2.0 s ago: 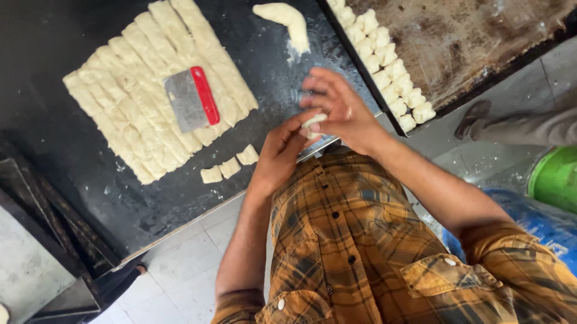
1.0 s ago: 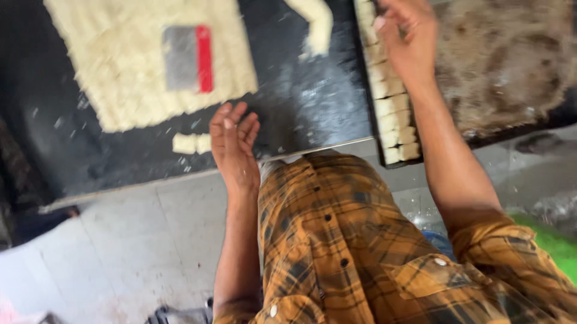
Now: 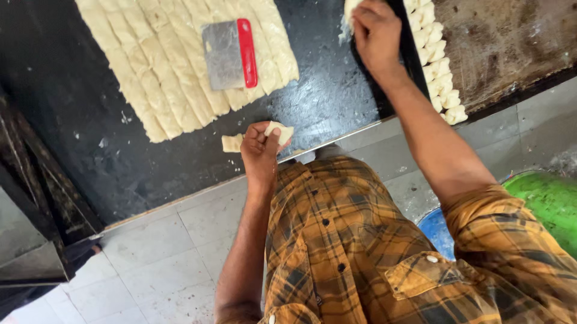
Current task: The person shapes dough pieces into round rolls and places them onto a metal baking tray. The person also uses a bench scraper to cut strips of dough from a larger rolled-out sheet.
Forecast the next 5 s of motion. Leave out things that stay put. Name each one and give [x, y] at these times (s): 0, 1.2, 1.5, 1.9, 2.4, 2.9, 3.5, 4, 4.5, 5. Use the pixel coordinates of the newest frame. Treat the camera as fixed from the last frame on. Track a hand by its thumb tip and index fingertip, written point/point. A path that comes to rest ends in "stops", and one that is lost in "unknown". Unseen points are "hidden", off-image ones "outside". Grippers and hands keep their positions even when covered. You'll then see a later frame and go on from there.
small dough piece: [279, 132] [327, 112] [328, 107] [306, 102] [312, 100] [373, 43] hidden hidden hidden hidden
small dough piece: [232, 136] [232, 136] [232, 136] [232, 136] [232, 136] [232, 136] [231, 127] [231, 140] [245, 110] [279, 84]
curved dough scrap: [351, 11] outside outside outside outside outside outside outside outside outside
left hand: [275, 128]/[275, 125] [336, 109]/[330, 88] [324, 108]/[330, 95] [310, 111]/[307, 98] [309, 98]/[322, 86] [365, 43]/[360, 22] [214, 128]/[215, 115] [226, 138]/[225, 128] [239, 107]/[244, 97] [278, 84]/[276, 71]
right hand: [359, 16]/[356, 9] [338, 113]/[334, 105] [337, 116]/[338, 109] [319, 98]/[315, 91] [316, 115]/[315, 106] [390, 45]/[385, 27] outside [232, 147]/[234, 129] [291, 16]/[290, 12] [297, 81]/[287, 68]

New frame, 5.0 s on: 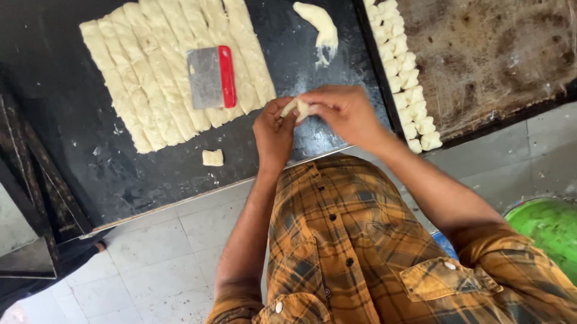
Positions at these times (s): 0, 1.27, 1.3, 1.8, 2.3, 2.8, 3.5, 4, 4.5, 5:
small dough piece: [296, 109] [289, 120] [291, 119] [307, 118] [369, 33] hidden hidden hidden hidden hidden
small dough piece: [213, 157] [213, 157] [213, 157] [213, 157] [213, 157] [213, 157] [242, 139] [245, 100] [251, 90] [251, 105]
curved dough scrap: [321, 20] [321, 20] [321, 20] [321, 20] [321, 20] [321, 20] [321, 20] [296, 3] outside outside
left hand: [295, 109]/[293, 96] [292, 125]/[287, 109] [292, 125]/[286, 109] [302, 117]/[317, 100] [347, 75]/[337, 53] [228, 130]/[228, 117] [235, 138]/[241, 130] [242, 100]/[243, 87] [247, 97]/[252, 77] [252, 104]/[257, 89]
right hand: [314, 107]/[304, 95] [299, 115]/[294, 107] [300, 116]/[294, 108] [310, 116]/[315, 88] [384, 34]/[382, 18] outside [244, 145]/[242, 128] [309, 30]/[305, 24] [258, 89]/[250, 84] [254, 106]/[247, 101]

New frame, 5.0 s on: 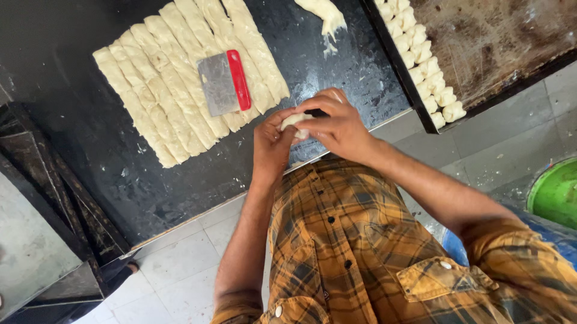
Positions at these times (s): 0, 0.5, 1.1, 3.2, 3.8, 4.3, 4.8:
small dough piece: [297, 124] [301, 126] [320, 115] hidden hidden hidden hidden
long dough strip: [259, 48] [259, 48] [259, 48] [294, 34] [253, 143] [289, 137] [315, 118]
left hand: [299, 125]/[301, 107] [307, 132]/[311, 118] [311, 118]/[322, 108] [258, 120]/[270, 104] [200, 172]/[244, 150] [212, 153]/[264, 147] [242, 127]/[290, 131]
right hand: [303, 127]/[296, 124] [312, 125]/[306, 113] [320, 136]/[318, 126] [296, 44]/[300, 7] [270, 89]/[275, 76] [348, 90]/[343, 75] [346, 123]/[355, 83]

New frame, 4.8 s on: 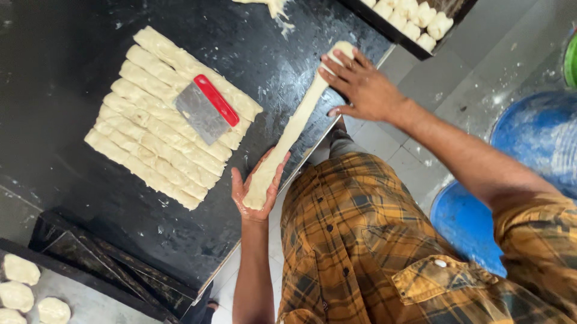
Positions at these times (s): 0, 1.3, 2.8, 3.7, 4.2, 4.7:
red-handled bench scraper: [206, 109] [206, 109] [423, 14] [377, 56] [360, 81] [338, 122]
long dough strip: [296, 125] [313, 123] [330, 108] [325, 138] [319, 156] [312, 169]
left hand: [227, 168]/[276, 148] [259, 198]/[249, 193] [264, 190]/[258, 192] [276, 205]/[275, 208] [286, 200]/[276, 201] [291, 201]/[282, 199]
right hand: [329, 114]/[320, 69] [306, 217]/[277, 169] [429, 13]/[436, 8] [386, 57]/[388, 34] [365, 90]/[364, 68] [352, 118]/[351, 102]

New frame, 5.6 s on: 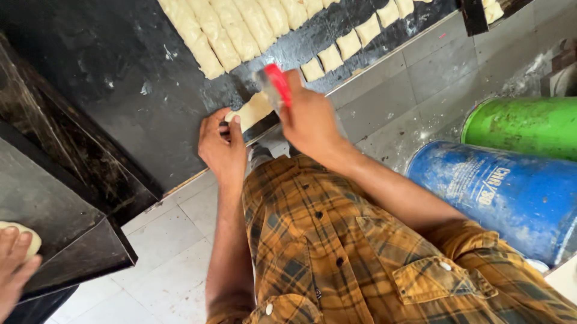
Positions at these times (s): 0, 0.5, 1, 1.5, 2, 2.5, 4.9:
red-handled bench scraper: [273, 86] [240, 101] [239, 54] [237, 2] stops
small dough piece: hidden [229, 121] [249, 125] [347, 51] [378, 7] [343, 9] hidden
left hand: [236, 119]/[227, 111] [224, 119]/[217, 118] [249, 115]/[250, 106] [344, 40]/[339, 25] [362, 21]/outside [349, 14]/outside [377, 22]/[376, 17]
right hand: [285, 103]/[288, 82] [251, 117]/[250, 96] unknown

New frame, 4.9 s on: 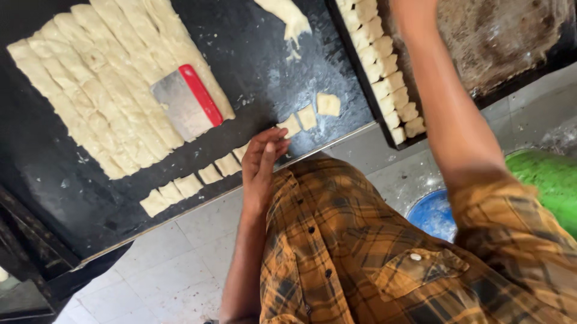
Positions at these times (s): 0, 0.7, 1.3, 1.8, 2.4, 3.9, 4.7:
curved dough scrap: [288, 14] [288, 14] [288, 14] [288, 14] [288, 14] [288, 14] [224, 27]
small dough piece: [328, 104] [280, 134] [262, 145] [261, 141] [283, 138] [399, 118] [399, 118]
small dough piece: [307, 117] hidden hidden hidden hidden [296, 144] [173, 139]
left hand: [270, 144]/[278, 131] [284, 134]/[277, 114] [251, 147]/[262, 136] [260, 152]/[256, 130] [274, 149]/[284, 131] [283, 153]/[279, 138] [177, 139]/[173, 129]

